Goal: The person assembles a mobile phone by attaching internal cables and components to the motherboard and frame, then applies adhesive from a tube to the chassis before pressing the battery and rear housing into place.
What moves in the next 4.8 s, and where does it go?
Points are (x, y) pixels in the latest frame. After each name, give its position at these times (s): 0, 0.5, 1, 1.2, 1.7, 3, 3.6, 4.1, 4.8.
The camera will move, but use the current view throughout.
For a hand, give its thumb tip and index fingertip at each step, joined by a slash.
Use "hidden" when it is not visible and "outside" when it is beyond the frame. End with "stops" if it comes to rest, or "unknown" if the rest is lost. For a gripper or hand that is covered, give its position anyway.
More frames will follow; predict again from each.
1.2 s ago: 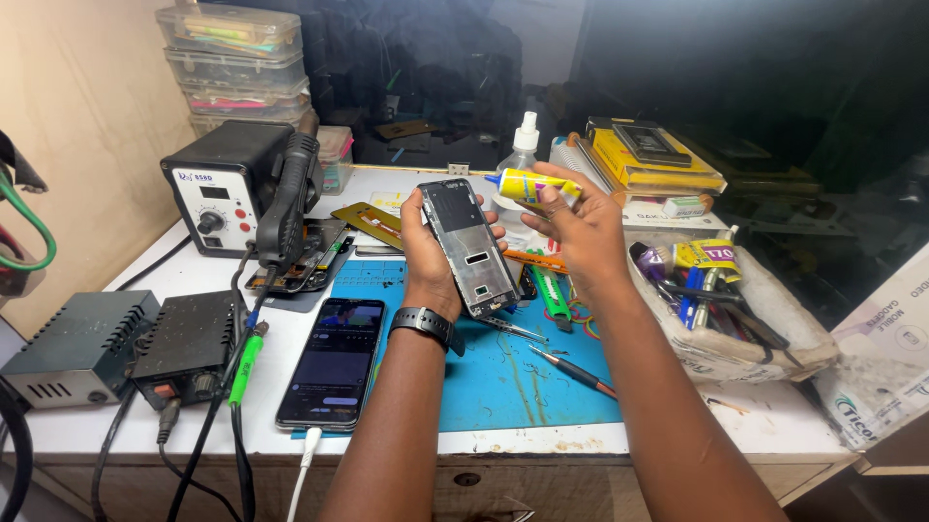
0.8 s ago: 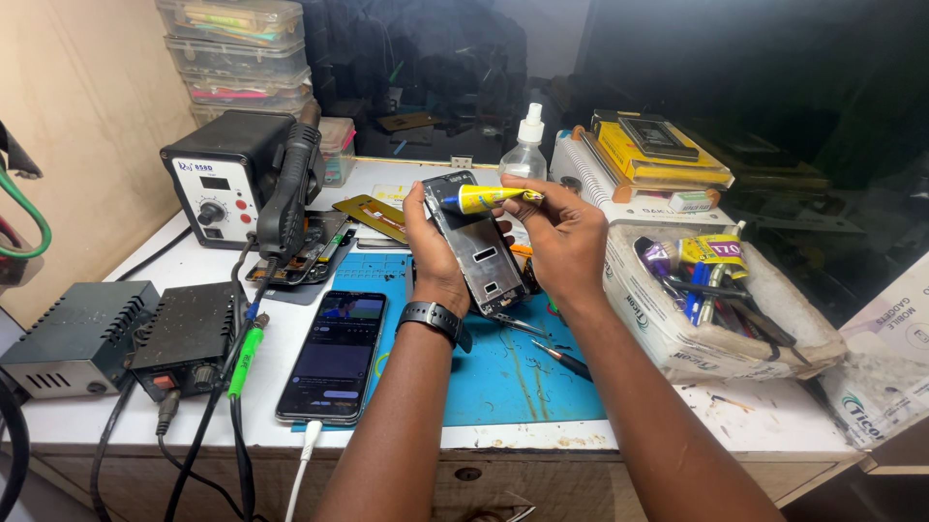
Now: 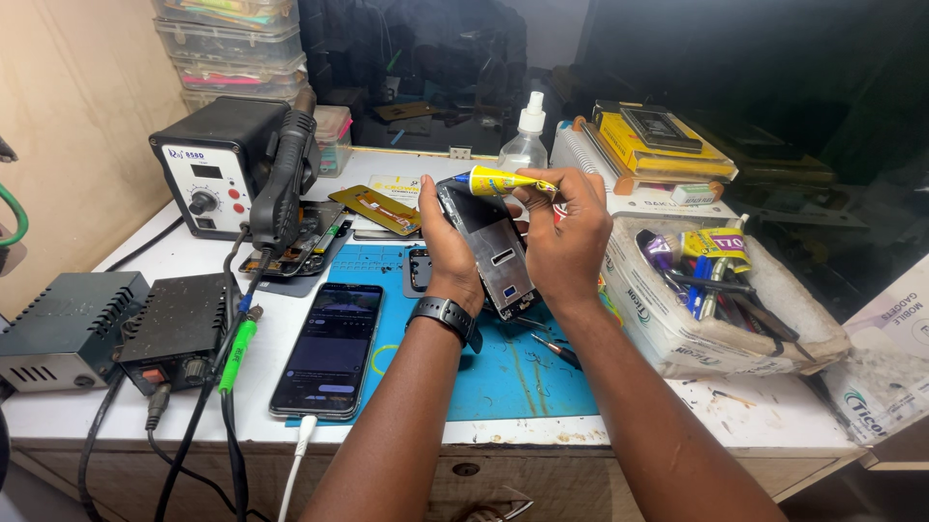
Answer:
left hand: (422, 178)/(482, 175) (429, 180)/(475, 170) (429, 179)/(473, 169) (429, 179)/(473, 168) (429, 178)/(470, 169) (423, 176)/(468, 167) (420, 176)/(462, 165) stops

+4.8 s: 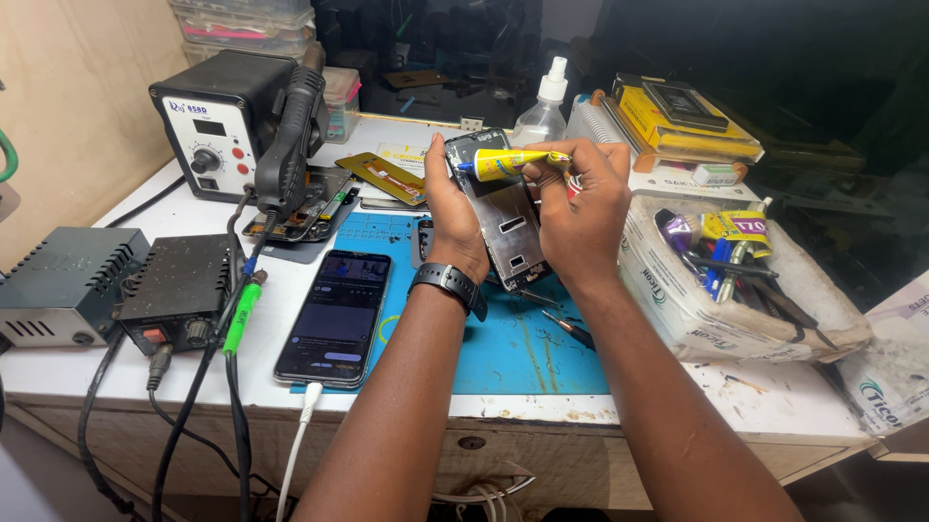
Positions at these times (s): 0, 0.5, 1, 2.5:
black and silver phone chassis: (501, 210) (499, 209) (496, 207) (516, 224)
yellow adhesive tube with blue tip: (508, 162) (506, 165) (505, 169) (543, 181)
left hand: (432, 140)/(477, 130) (430, 140)/(480, 131) (427, 135)/(493, 128) (478, 129)/(550, 149)
right hand: (537, 162)/(533, 154) (531, 164)/(530, 158) (531, 166)/(530, 156) (567, 191)/(566, 170)

